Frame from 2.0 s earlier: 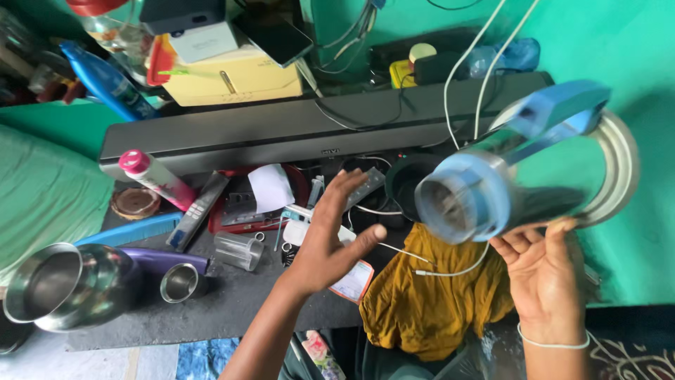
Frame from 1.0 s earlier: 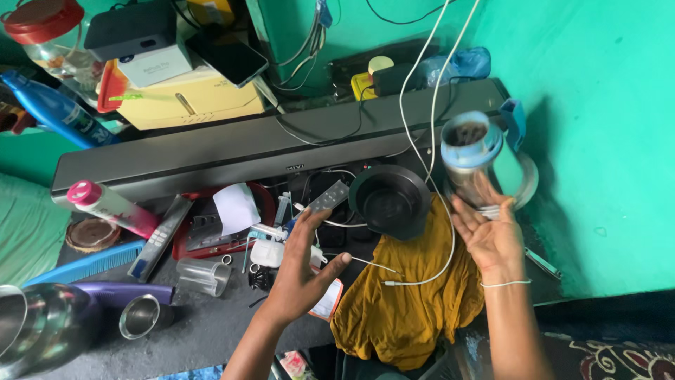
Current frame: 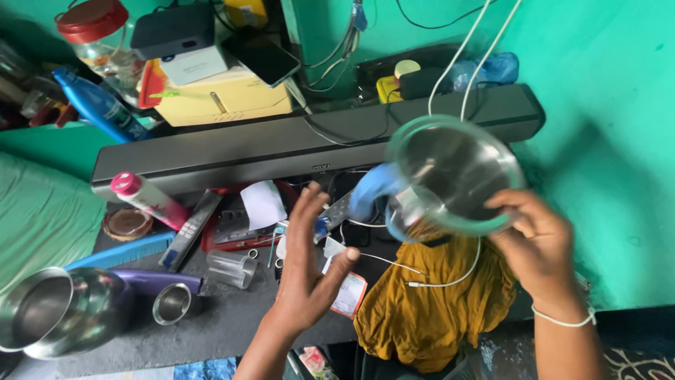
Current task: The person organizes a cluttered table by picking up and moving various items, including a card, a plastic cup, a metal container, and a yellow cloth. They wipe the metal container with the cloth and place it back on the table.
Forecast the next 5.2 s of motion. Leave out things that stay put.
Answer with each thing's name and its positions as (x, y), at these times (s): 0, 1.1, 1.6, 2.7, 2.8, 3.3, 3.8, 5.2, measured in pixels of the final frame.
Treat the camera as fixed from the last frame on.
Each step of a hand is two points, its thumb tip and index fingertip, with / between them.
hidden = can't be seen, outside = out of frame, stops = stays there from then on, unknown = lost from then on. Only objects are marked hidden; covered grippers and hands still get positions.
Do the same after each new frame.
steel mixer jar with blue handle: (445, 182) (313, 218) (339, 225) (307, 236) (322, 227) (335, 191) (320, 194) (332, 164)
yellow cloth: (432, 296) (432, 296) (432, 296) (458, 290) (458, 291) (403, 248) (389, 255) (430, 234)
black plastic bowl: hidden (429, 198) (543, 191) stops
left hand: (355, 251)/(323, 196) (306, 229)/(310, 230) (322, 228)/(332, 238) (275, 244)/(299, 260) (292, 234)/(316, 251) (325, 203)/(349, 222) (358, 223)/(342, 243) (306, 181)/(313, 189)
right hand: (486, 224)/(493, 204) (433, 232)/(430, 220) (525, 222)/(534, 197) (571, 207)/(573, 196) (577, 200)/(575, 194) (344, 240)/(347, 206) (364, 180)/(347, 157) (492, 235)/(492, 200)

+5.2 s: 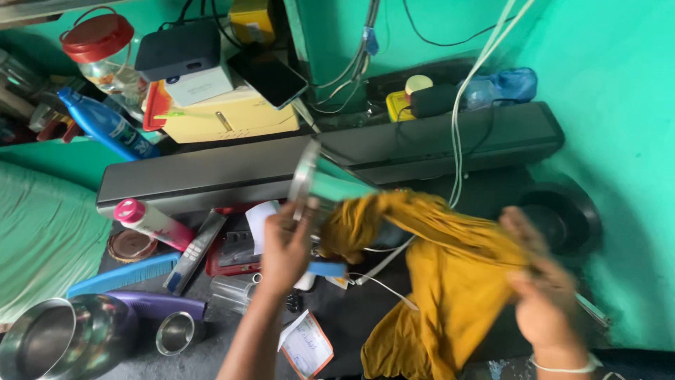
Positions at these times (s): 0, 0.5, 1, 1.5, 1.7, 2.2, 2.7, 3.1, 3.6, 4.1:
steel mixer jar with blue handle: (340, 190) (413, 224) (430, 240) (431, 244) (421, 243) (461, 267) (394, 249) (368, 258) (378, 245) (383, 258)
yellow cloth: (443, 274) (549, 316) (497, 316) (479, 326) (506, 323) outside (470, 307) (432, 276) (436, 289) (429, 304)
left hand: (313, 207)/(320, 215) (396, 233)/(398, 233) (452, 269)/(443, 270) (464, 273)/(448, 279) (451, 252)/(448, 257) outside/(474, 308) (428, 290)/(409, 268) (417, 333)/(395, 270) (378, 269)/(385, 250) (355, 269)/(370, 252)
right hand: (508, 271)/(507, 232) (642, 290)/(611, 230) (436, 297)/(457, 264) (472, 211)/(462, 204) (431, 290)/(465, 261) (511, 226)/(479, 205) (403, 295)/(414, 255) (411, 245)/(411, 218) (383, 292)/(396, 262) (439, 280)/(449, 261)

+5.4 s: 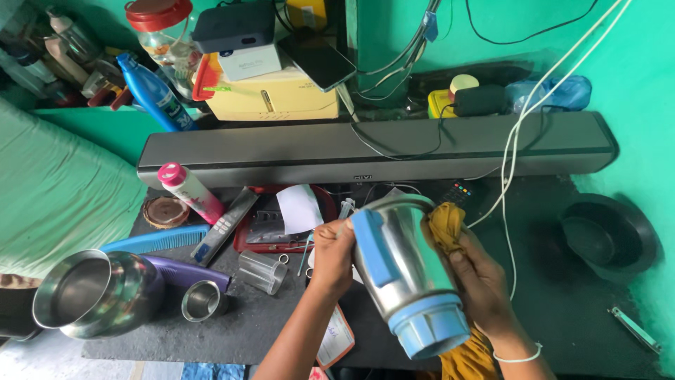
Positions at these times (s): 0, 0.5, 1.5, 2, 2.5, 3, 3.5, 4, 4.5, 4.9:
steel mixer jar with blue handle: (406, 269) (415, 285) (392, 236) (387, 230) (391, 228) (390, 223) (339, 216) (414, 242) (339, 198) (406, 218)
yellow cloth: (459, 285) (473, 280) (441, 316) (420, 321) (411, 333) (402, 344) (443, 288) (426, 342) (429, 313) (429, 340)
left hand: (354, 222)/(367, 238) (369, 221)/(373, 243) (350, 211)/(366, 200) (331, 204)/(357, 189) (335, 185)/(341, 168) (340, 177)/(344, 169) (288, 178)/(317, 172) (356, 186)/(345, 177) (268, 169)/(297, 159) (327, 180)/(366, 173)
right hand: (456, 257)/(451, 228) (443, 224)/(441, 201) (455, 264)/(441, 252) (378, 298)/(403, 248) (383, 292)/(386, 252) (368, 297)/(381, 266) (456, 258)/(464, 227) (406, 260)/(398, 224) (424, 290)/(429, 247) (419, 273)/(444, 232)

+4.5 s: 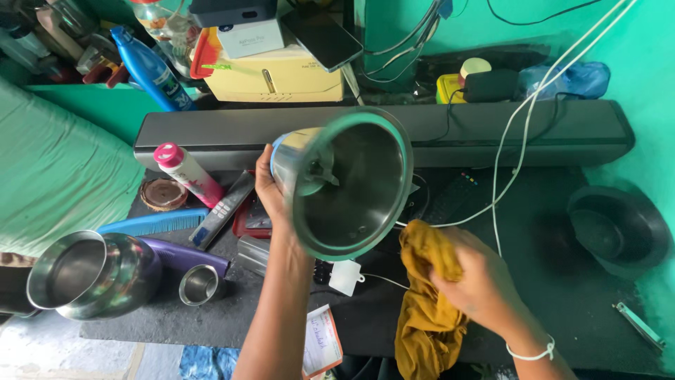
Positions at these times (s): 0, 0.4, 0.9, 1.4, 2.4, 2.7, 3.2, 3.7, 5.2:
steel mixer jar with blue handle: (343, 182) (414, 202) (639, 155) outside (606, 195) stops
yellow cloth: (430, 301) (431, 327) (431, 303) stops
black plastic bowl: (617, 229) (617, 229) (569, 209) (535, 194) (521, 209) stops
white card with orange border: (321, 341) (321, 341) hidden hidden (316, 349) (319, 348) (400, 276) hidden (646, 201)
grey remote with blue end: (384, 202) (384, 202) (384, 202) (384, 202) (384, 202) (384, 202) (384, 202) (384, 202) (377, 159)
left hand: (269, 150)/(299, 140) (330, 163)/(370, 157) (508, 229)/(512, 204) (504, 254)/(513, 230) (316, 345)/(309, 291) (319, 309)/(315, 300) (348, 250)/(352, 250) (333, 257)/(329, 252) (490, 217)/(469, 156)
right hand: (426, 277)/(433, 234) (423, 261)/(451, 219) (644, 235)/(653, 236) outside (566, 251)/(572, 245) (418, 301)/(422, 281) (427, 274)/(427, 259) (595, 205)/(599, 207) (414, 212)/(431, 167)

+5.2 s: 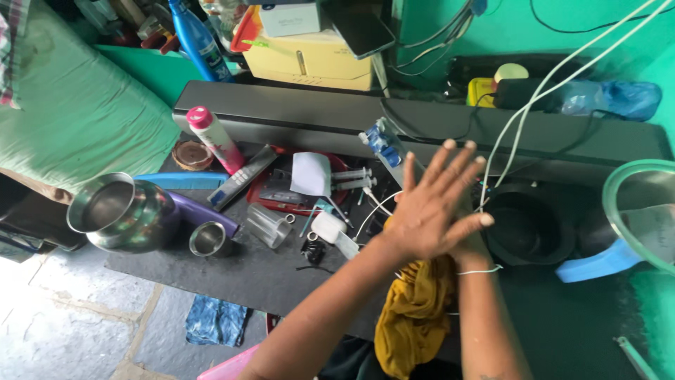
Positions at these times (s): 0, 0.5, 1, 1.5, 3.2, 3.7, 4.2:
yellow cloth: (417, 306) (417, 306) (417, 306) (417, 306) (417, 306) (409, 286) (448, 304)
grey remote with blue end: (388, 150) (423, 187) (416, 163) (404, 173) hidden hidden hidden
short thin white cable: (374, 213) (386, 208) (398, 203) (386, 198) (389, 251) stops
left hand: (487, 220)/(476, 158) (425, 158)/(416, 133) (368, 149)/(370, 129) (387, 173)/(372, 151) (338, 149)/(308, 120) (341, 152)/(317, 126) (338, 150)/(315, 126)
right hand: (416, 207)/(440, 165) (449, 172)/(415, 185) (467, 163)/(428, 174) (432, 181)/(420, 175) unknown

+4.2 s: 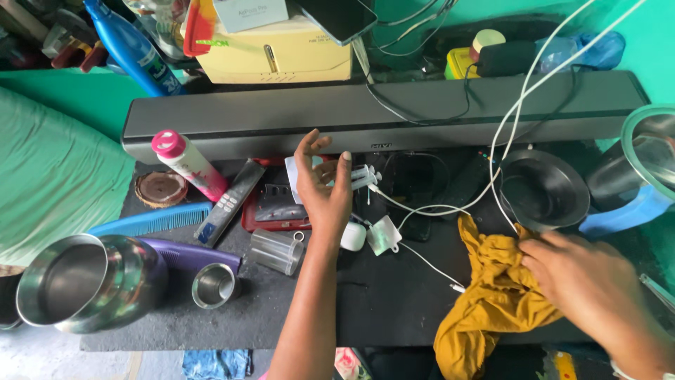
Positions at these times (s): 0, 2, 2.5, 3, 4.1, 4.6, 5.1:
white paper slip: (297, 177) (297, 177) (297, 177) (297, 177) (460, 185) (613, 170) outside
short thin white cable: (429, 265) outside outside hidden outside stops
left hand: (347, 156)/(316, 133) (408, 188)/(420, 188) (401, 185)/(412, 185) (263, 160)/(289, 160) (432, 206)/(424, 180) (427, 213)/(425, 197) (425, 204)/(422, 191)
right hand: (526, 263)/(528, 243) outside outside (566, 142)/(567, 130) (494, 192)/(503, 180) (447, 209)/(437, 193) outside

